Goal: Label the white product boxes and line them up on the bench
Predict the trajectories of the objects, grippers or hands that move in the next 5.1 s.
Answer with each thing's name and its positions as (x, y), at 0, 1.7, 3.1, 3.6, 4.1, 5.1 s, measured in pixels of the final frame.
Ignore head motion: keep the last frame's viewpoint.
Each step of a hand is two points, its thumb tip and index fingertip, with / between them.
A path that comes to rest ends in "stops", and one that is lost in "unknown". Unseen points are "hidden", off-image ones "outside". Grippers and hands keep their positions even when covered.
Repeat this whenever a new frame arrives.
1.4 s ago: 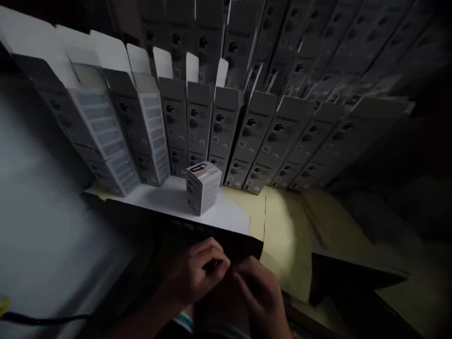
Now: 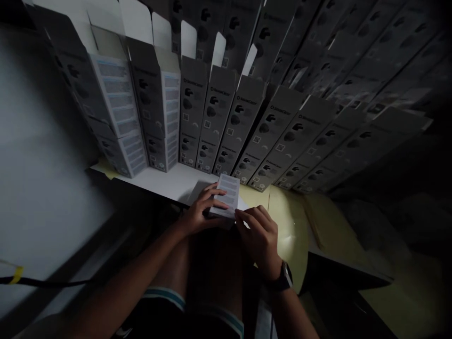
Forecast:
white printed product box: (225, 198) (230, 320) hidden hidden hidden hidden
white printed product box: (300, 132) (300, 132) (301, 129) (391, 168) (196, 324) outside
left hand: (225, 224)/(227, 210) (220, 314)/(217, 272) unknown
right hand: (239, 217)/(235, 216) outside/(246, 326) (319, 119)/(327, 108) (421, 185)/(422, 227) (215, 329)/(231, 285) (228, 326)/(218, 312)

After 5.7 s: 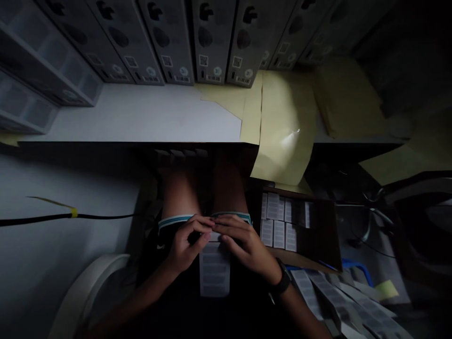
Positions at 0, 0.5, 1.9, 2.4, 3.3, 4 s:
white printed product box: (215, 265) (213, 247) (177, 102) stops
yellow label backing sheet: (284, 130) (284, 130) (263, 203) (242, 201) (251, 229) (249, 218)
left hand: (208, 233)/(209, 235) (207, 239)/(204, 232) (254, 212)/(248, 205) (229, 200)/(220, 198) (227, 178)/(220, 178) (223, 188)/(204, 172)
right hand: (221, 238)/(208, 228) (240, 233)/(230, 216) (288, 218)/(276, 208) (263, 213)/(253, 211) (271, 254)/(259, 246) (274, 235)/(265, 239)

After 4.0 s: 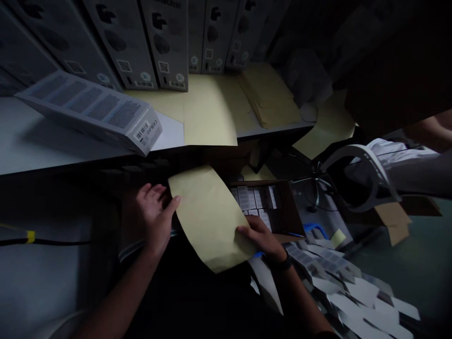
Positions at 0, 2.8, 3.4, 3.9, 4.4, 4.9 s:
white printed product box: (92, 112) (92, 112) (92, 112) (92, 112) (89, 116) (78, 116)
yellow label backing sheet: (210, 218) (240, 131) (230, 123) stops
left hand: (179, 197)/(156, 185) (156, 216)/(165, 228) (182, 207)/(187, 211) (152, 190)/(103, 135) (138, 134)/(124, 116) (140, 135)/(124, 117)
right hand: (236, 228)/(232, 233) (259, 137)/(256, 140) (196, 210)/(194, 213) (189, 176)/(186, 180) (145, 116)/(134, 117) (137, 125)/(131, 125)

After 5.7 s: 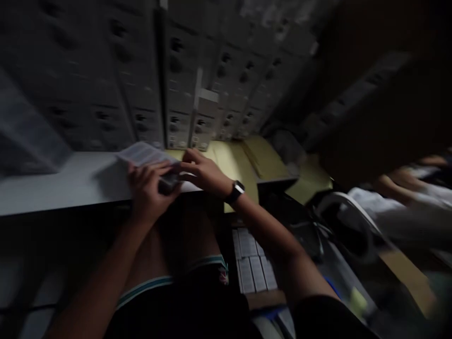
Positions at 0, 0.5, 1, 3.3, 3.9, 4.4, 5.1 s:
white printed product box: (150, 163) (170, 191) (276, 262) hidden hidden hidden hidden
white printed product box: (203, 124) (203, 124) (203, 124) (191, 278) (196, 305) (204, 303) (203, 307)
right hand: (178, 177)/(173, 170) (173, 217)/(176, 184) (288, 278)/(286, 262) (206, 302)/(206, 280) (202, 310)/(204, 264) (213, 271)/(209, 251) (206, 280)/(199, 269)

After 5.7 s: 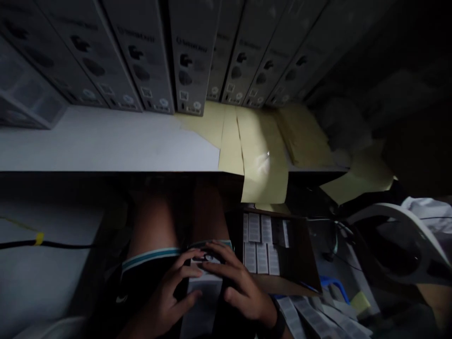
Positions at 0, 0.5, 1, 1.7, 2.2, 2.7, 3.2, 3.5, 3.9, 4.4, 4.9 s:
white printed product box: (201, 299) (153, 143) (147, 130) stops
yellow label backing sheet: (264, 155) (264, 162) (241, 211) (239, 226) (236, 244) (233, 238) (231, 232) (246, 201) (257, 176) (252, 156) (252, 156)
left hand: (196, 291)/(199, 277) (119, 107)/(106, 104) (209, 240)/(194, 227) (229, 247)/(235, 242) (228, 265)/(229, 256) (218, 259)/(222, 260) (209, 245)/(211, 256) (174, 238)/(181, 246) (190, 238)/(196, 246) (184, 212)/(191, 216) (152, 173)/(132, 142)
right hand: (221, 301)/(205, 264) (279, 182)/(272, 181) (251, 254)/(244, 236) (246, 250)/(241, 253) (237, 267)/(236, 283) (229, 267)/(227, 280) (234, 269)/(236, 288) unknown

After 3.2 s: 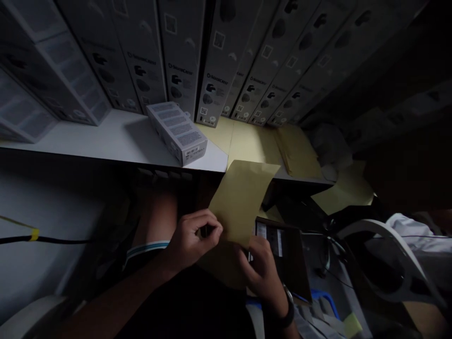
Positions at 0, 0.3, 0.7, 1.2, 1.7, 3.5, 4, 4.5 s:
white printed product box: (177, 134) (177, 134) (177, 134) (177, 134) (177, 135) (169, 127) (243, 215) (292, 273)
yellow label backing sheet: (237, 218) (248, 198) (258, 180) (255, 163) stops
left hand: (219, 225)/(220, 234) (196, 214)/(200, 221) (206, 217)/(209, 225) (202, 197)/(206, 202) (187, 164)/(176, 141) unknown

